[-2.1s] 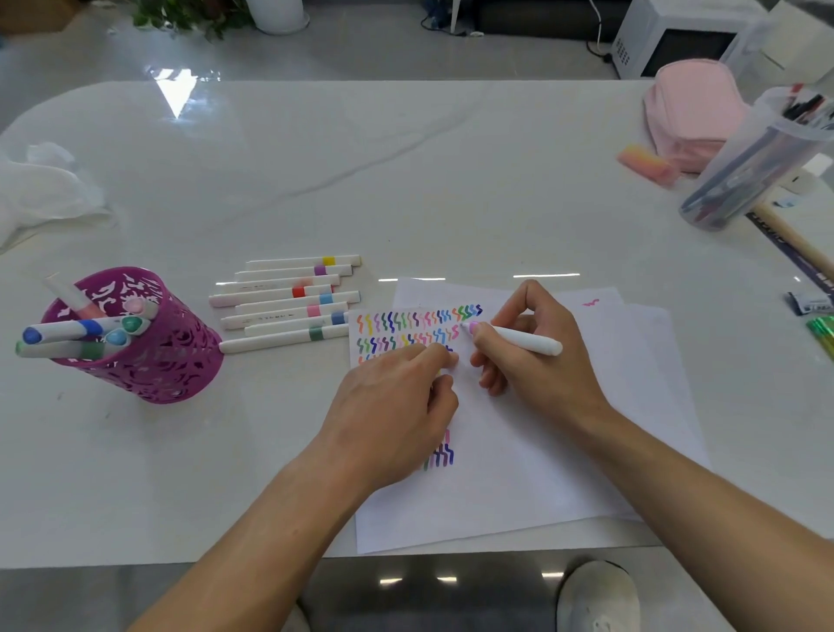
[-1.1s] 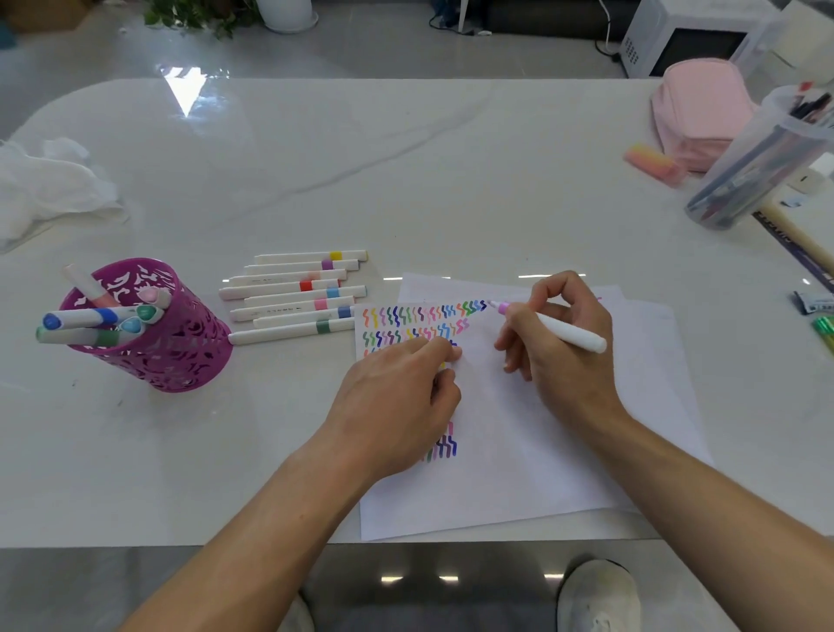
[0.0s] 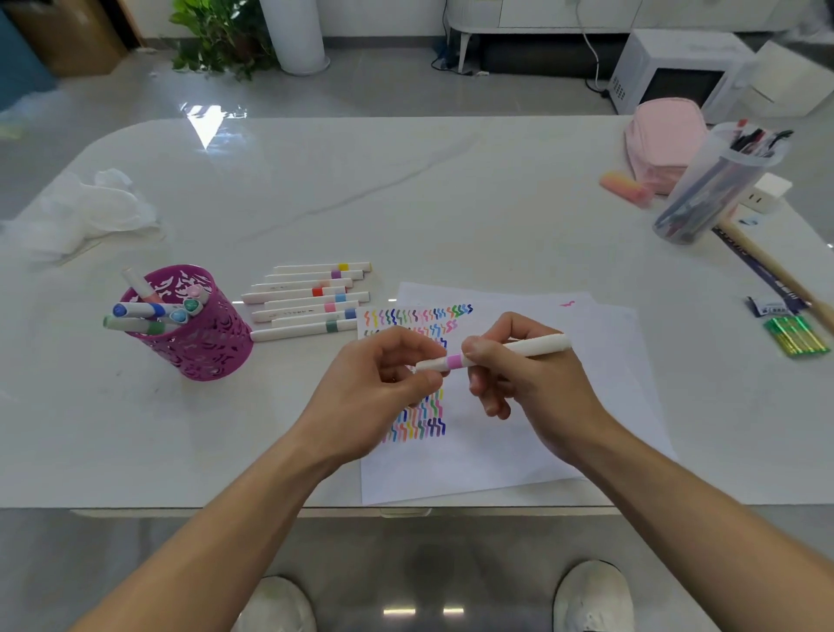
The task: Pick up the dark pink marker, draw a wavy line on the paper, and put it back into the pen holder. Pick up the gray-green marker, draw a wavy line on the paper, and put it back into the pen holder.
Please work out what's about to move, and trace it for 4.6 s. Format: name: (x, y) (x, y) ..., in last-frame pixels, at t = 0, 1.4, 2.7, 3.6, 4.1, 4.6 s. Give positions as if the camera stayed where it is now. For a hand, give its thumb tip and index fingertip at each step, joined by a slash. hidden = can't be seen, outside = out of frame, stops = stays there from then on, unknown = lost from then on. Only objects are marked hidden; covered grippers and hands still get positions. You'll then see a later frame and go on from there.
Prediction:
dark pink marker: (495, 353) (326, 308) (150, 310) stops
gray-green marker: (305, 330) (305, 330) (305, 330) (305, 330) (343, 307) (417, 313)
left hand: (441, 373)/(442, 358) (308, 263)/(303, 274) (172, 310)/(141, 262) (331, 358)/(341, 315) (337, 312)/(336, 304) (420, 322)/(417, 269)
right hand: (464, 339)/(485, 361) (484, 307)/(470, 330) (426, 341)/(418, 348) (474, 348)/(468, 356) (475, 348)/(470, 356) (437, 339)/(445, 307)

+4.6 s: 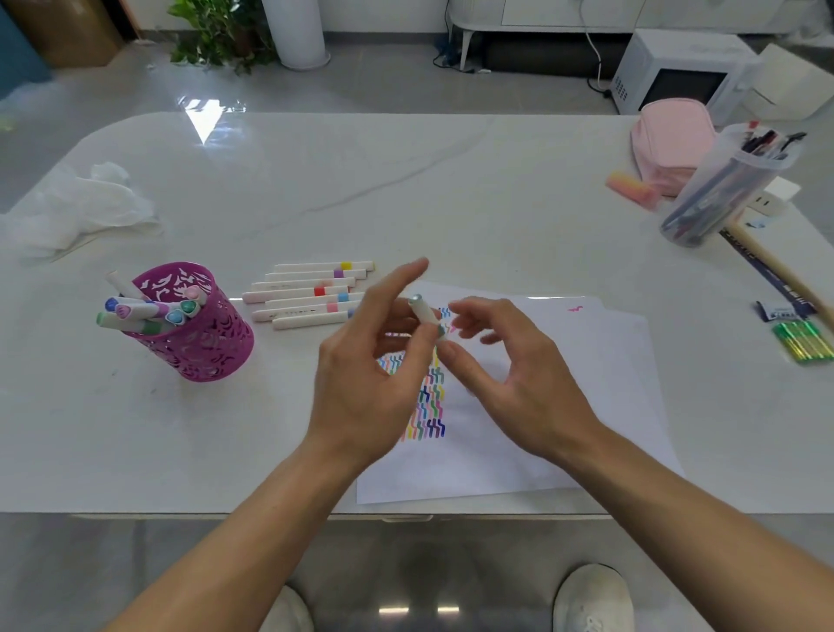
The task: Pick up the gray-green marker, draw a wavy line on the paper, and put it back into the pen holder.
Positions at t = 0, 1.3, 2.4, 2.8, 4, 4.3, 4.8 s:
gray-green marker: (425, 315) (495, 357) (517, 310) (505, 308) (520, 309) (510, 321) (508, 355)
left hand: (428, 325)/(425, 271) (426, 338)/(424, 348) (444, 364)/(453, 343) (448, 363)/(461, 336) (441, 364)/(447, 339) (433, 353)/(431, 340) (419, 360)/(425, 343)
right hand: (445, 343)/(452, 310) (463, 348)/(468, 333) (487, 316)/(501, 317) (478, 315)/(499, 324) (494, 307)/(509, 307) (480, 319)/(477, 322) (472, 343)/(464, 356)

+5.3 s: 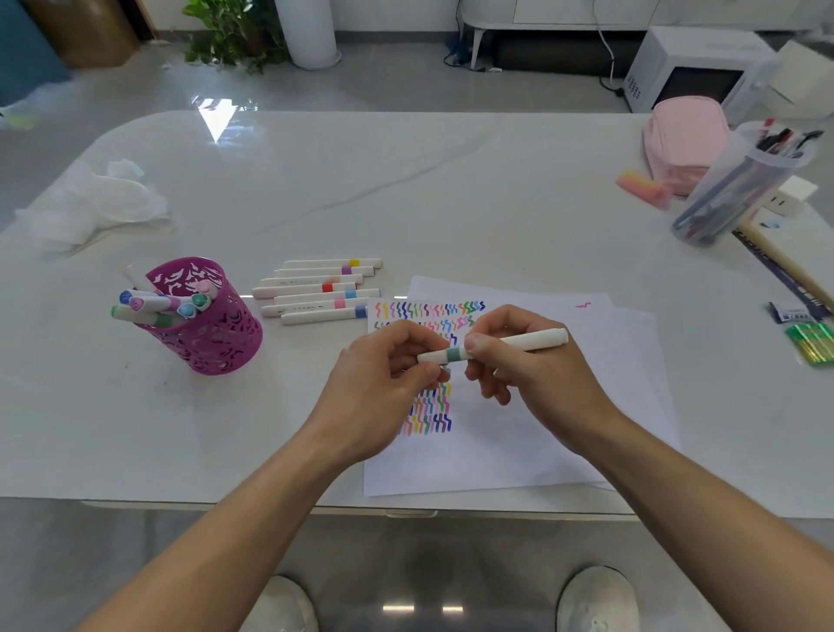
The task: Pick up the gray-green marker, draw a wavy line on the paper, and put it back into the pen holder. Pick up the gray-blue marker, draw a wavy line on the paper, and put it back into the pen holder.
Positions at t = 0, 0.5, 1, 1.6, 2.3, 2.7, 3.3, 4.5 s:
gray-green marker: (495, 347) (497, 337) (495, 344) (491, 350) (223, 260) (151, 272) hidden (174, 292)
gray-blue marker: (326, 315) (326, 315) (326, 315) (326, 315) (326, 315) (326, 315) (326, 315) (360, 304)
left hand: (435, 361)/(442, 346) (435, 348)/(443, 346) (435, 358)/(442, 361) (433, 361)/(440, 358) (187, 237)/(171, 208) (123, 250)/(116, 228) (229, 301)/(230, 257) (367, 300)/(361, 299)
right hand: (469, 340)/(472, 347) (473, 333)/(483, 345) (471, 342)/(479, 350) (467, 347)/(479, 355) (449, 312)/(453, 319) (443, 328)/(435, 330) (451, 326)/(445, 327) (489, 329)/(481, 328)

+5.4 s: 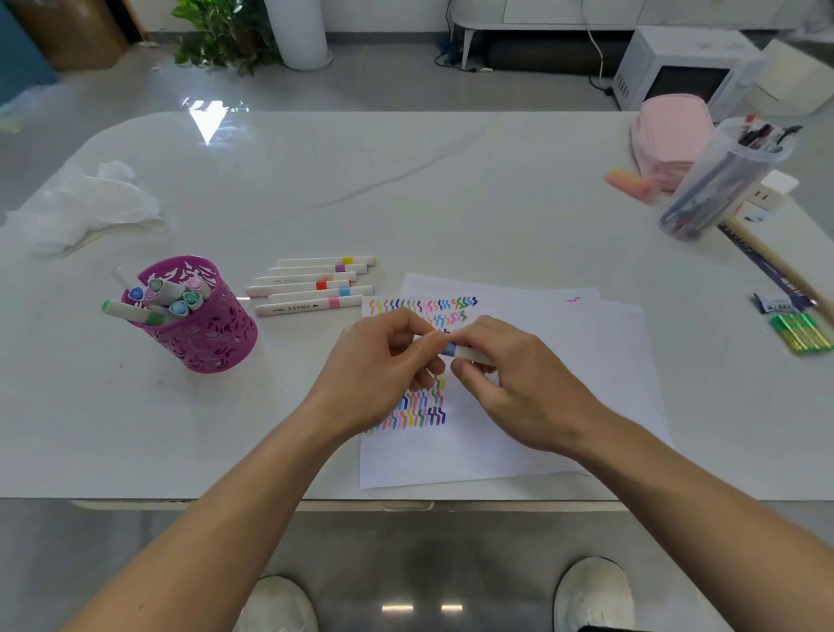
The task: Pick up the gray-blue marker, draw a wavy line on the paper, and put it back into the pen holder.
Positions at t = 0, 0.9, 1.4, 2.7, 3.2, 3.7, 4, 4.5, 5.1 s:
gray-blue marker: (467, 353) (469, 365) (496, 351) (514, 313) (515, 315) (513, 314) (510, 314) (535, 304) (532, 334)
left hand: (440, 332)/(440, 344) (446, 338)/(450, 360) (425, 319)/(432, 337) (455, 337)/(455, 330) (459, 336)/(462, 331) (458, 336)/(460, 333) (458, 335)/(460, 334) (453, 334)/(458, 330) (433, 339)/(438, 335)
right hand: (454, 362)/(440, 349) (447, 361)/(464, 374) (464, 343)/(482, 328) (482, 304)/(490, 297) (481, 312)/(494, 313) (482, 311)/(494, 314) (480, 318)/(494, 317) (497, 293)/(510, 293) (490, 326)/(492, 329)

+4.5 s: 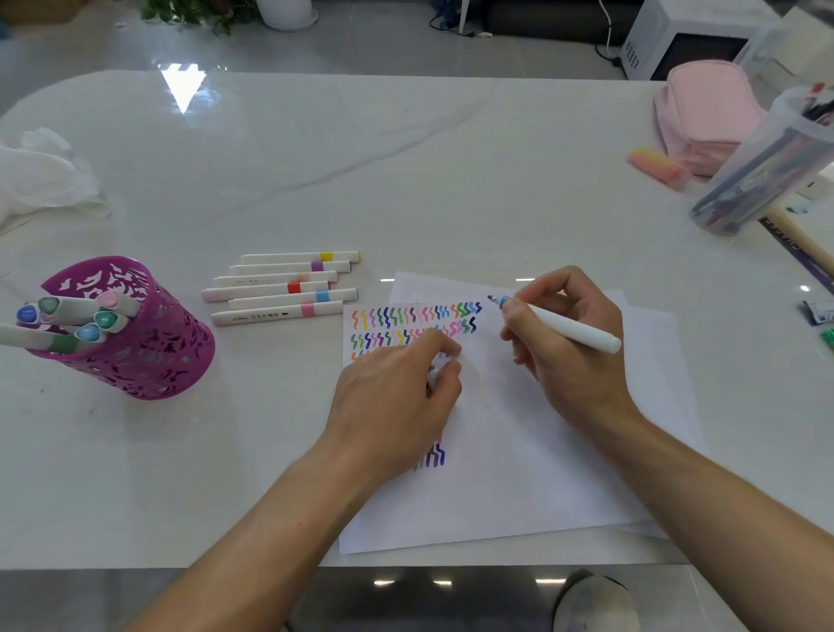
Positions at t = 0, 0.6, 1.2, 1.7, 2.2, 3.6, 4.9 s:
gray-blue marker: (558, 323) (559, 369) (530, 392) (523, 390) (505, 372) (429, 362) (130, 289)
left hand: (453, 354)/(459, 347) (429, 363)/(435, 359) (419, 408)/(428, 383) (426, 411)/(435, 387) (432, 389)/(450, 394) (364, 341)/(373, 330) (105, 296)/(31, 221)
right hand: (509, 304)/(525, 306) (502, 352)/(504, 356) (475, 381)/(464, 383) (475, 386)/(469, 396) (495, 338)/(468, 375) (458, 376)/(450, 361) (442, 395)/(445, 393)

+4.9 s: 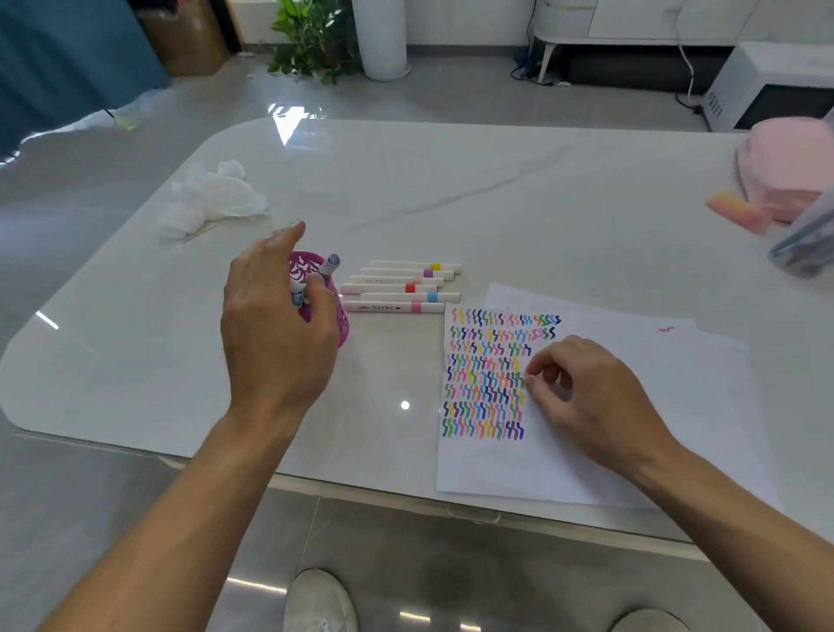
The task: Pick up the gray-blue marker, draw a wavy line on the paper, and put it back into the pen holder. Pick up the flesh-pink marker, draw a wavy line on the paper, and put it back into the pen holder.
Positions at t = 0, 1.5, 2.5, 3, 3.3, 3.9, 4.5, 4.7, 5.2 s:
flesh-pink marker: (394, 308) (427, 279) (537, 379) (537, 387) (538, 382) (599, 332) (607, 339) stops
left hand: (321, 273)/(292, 222) (432, 282)/(427, 277) (532, 363)/(524, 383) (526, 365)/(513, 404) (519, 355)/(514, 389) (528, 359)/(521, 372) (551, 372)/(557, 358) stops
right hand: (530, 384)/(533, 382) (548, 381)/(554, 383) (530, 382)/(515, 369) (528, 387)/(537, 404) (530, 369)/(515, 373) (584, 349)/(573, 321) (570, 328)/(589, 334) (571, 326)/(592, 334) (568, 330)/(585, 338)

